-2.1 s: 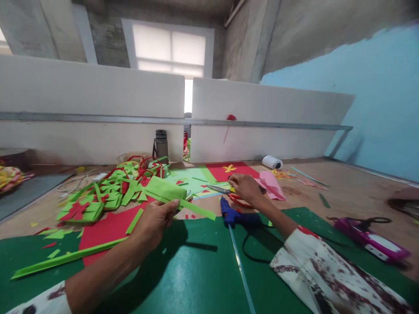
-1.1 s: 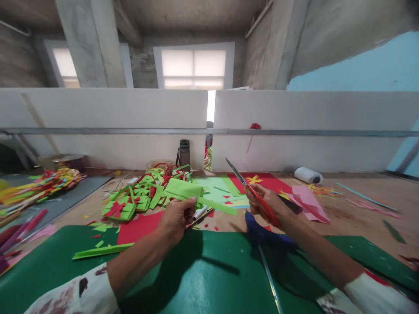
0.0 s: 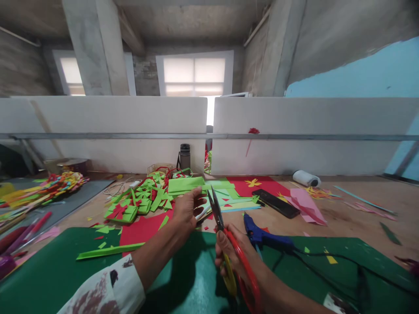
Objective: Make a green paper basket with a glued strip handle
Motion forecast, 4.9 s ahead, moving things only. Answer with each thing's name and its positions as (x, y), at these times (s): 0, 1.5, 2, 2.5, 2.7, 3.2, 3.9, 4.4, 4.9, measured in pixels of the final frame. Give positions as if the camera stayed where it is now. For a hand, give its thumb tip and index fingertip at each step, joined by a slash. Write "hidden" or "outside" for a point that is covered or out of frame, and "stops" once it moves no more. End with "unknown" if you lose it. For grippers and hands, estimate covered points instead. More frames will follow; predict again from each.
green paper basket: (186, 185) (191, 190) (196, 197) (205, 237) (210, 256) (215, 252) (222, 247) (225, 258) (229, 260)
green paper handle strip: (190, 193) (196, 196) (192, 203) (200, 238) (204, 255) (211, 250) (217, 262) (220, 267) (222, 262)
red and yellow scissors: (227, 244) (229, 243) (226, 220) (223, 249) (215, 253) stops
left hand: (202, 189)/(200, 192) (208, 194)/(208, 198) (206, 217)/(201, 217) unknown
right hand: (215, 228)/(215, 237) (216, 234)/(220, 244) (223, 226)/(222, 208) (218, 229)/(216, 231) (219, 213)/(218, 222) (220, 230)/(218, 231) (222, 227)/(222, 228) (219, 224)/(217, 223) (219, 222)/(219, 217)

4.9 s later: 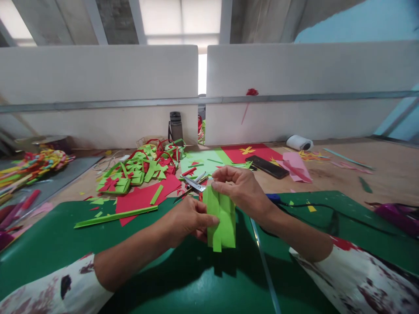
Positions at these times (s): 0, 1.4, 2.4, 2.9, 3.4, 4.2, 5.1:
green paper basket: (222, 216) (190, 177) (192, 180) (192, 182) (192, 185) (197, 213) (194, 236)
green paper handle strip: (215, 218) (188, 182) (189, 187) (189, 188) (191, 190) (196, 188) hidden
left hand: (223, 223)/(221, 228) (197, 180)/(201, 184) (198, 185)/(194, 191) (200, 186)/(197, 189) (200, 189)/(196, 192) (200, 192)/(210, 176) (202, 201)/(213, 204)
right hand: (212, 185)/(212, 180) (208, 192)/(219, 205) (214, 193)/(209, 196) (214, 201)/(206, 198) (213, 207)/(203, 201) (219, 187)/(213, 195) (216, 196)/(217, 208)

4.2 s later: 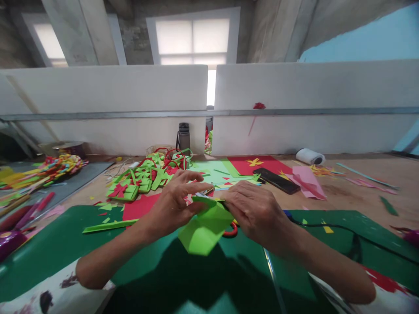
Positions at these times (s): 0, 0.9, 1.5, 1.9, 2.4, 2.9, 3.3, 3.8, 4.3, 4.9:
green paper basket: (205, 227) (202, 251) (201, 249) (200, 248) (199, 248) (200, 247) (200, 244) (200, 238) (203, 242) (196, 221)
green paper handle strip: (204, 200) hidden hidden hidden hidden hidden hidden hidden hidden (197, 209)
left hand: (209, 204)/(219, 189) (210, 214)/(221, 218) (211, 214)/(218, 220) (214, 216)/(220, 222) (213, 214)/(220, 217) (213, 216)/(221, 219) (211, 214)/(218, 216) (206, 212)/(215, 213) (208, 214)/(213, 215) (183, 197)/(188, 193)
right hand: (228, 201)/(222, 209) (225, 210)/(225, 222) (229, 215)/(224, 226) (221, 217)/(222, 224) (225, 215)/(221, 223) (224, 218)/(222, 226) (225, 216)/(225, 227) (223, 221)/(212, 215) (224, 218)/(214, 218) (229, 229)/(215, 222)

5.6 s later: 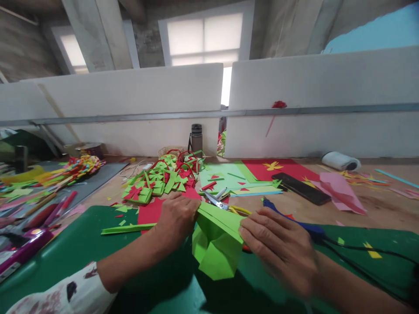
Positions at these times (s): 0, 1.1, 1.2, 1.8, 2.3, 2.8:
green paper basket: (218, 242) (220, 267) (218, 265) (216, 265) (221, 275) (222, 279)
green paper handle strip: (219, 222) (230, 228) (232, 229) (229, 233) (233, 236) (233, 236)
left hand: (196, 208)/(197, 214) (226, 231)/(239, 228) (224, 229)/(236, 224) (222, 231)/(234, 216) (227, 236)/(241, 219) (226, 234)/(238, 219)
right hand: (257, 250)/(238, 237) (249, 243)/(235, 234) (243, 237)/(238, 235) (242, 225)/(237, 233) (239, 229)/(235, 235) (245, 233)/(237, 238)

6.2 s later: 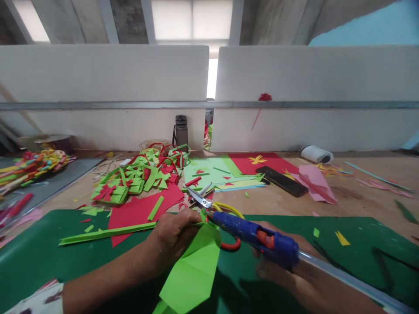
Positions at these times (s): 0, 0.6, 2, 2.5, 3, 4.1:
green paper basket: (193, 269) (193, 264) (192, 267) (190, 264) (193, 275) (193, 291)
green paper handle strip: (202, 216) (203, 216) (203, 217) (202, 216) (207, 219) (213, 237)
blue hot glue gun: (257, 237) (263, 239) hidden (265, 195) (251, 206) (269, 217)
left hand: (197, 226)/(199, 227) (196, 224)/(200, 225) (196, 226)/(200, 227) (195, 223)/(198, 225) (199, 229)/(203, 231) (203, 239)/(218, 232)

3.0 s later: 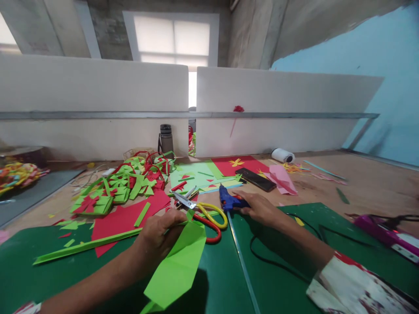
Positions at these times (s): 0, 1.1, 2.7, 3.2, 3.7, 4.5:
green paper basket: (178, 263) (177, 271) (178, 285) (166, 280) (170, 243) (172, 249)
green paper handle strip: (190, 215) (193, 227) (195, 240) hidden hidden hidden
left hand: (182, 224)/(186, 225) (185, 229)/(197, 222) (189, 243)/(197, 235) unknown
right hand: (243, 210)/(231, 191) (198, 220)/(191, 224) (205, 235)/(198, 239) (194, 230)/(192, 233) (198, 202)/(191, 210) (196, 210)/(194, 218)

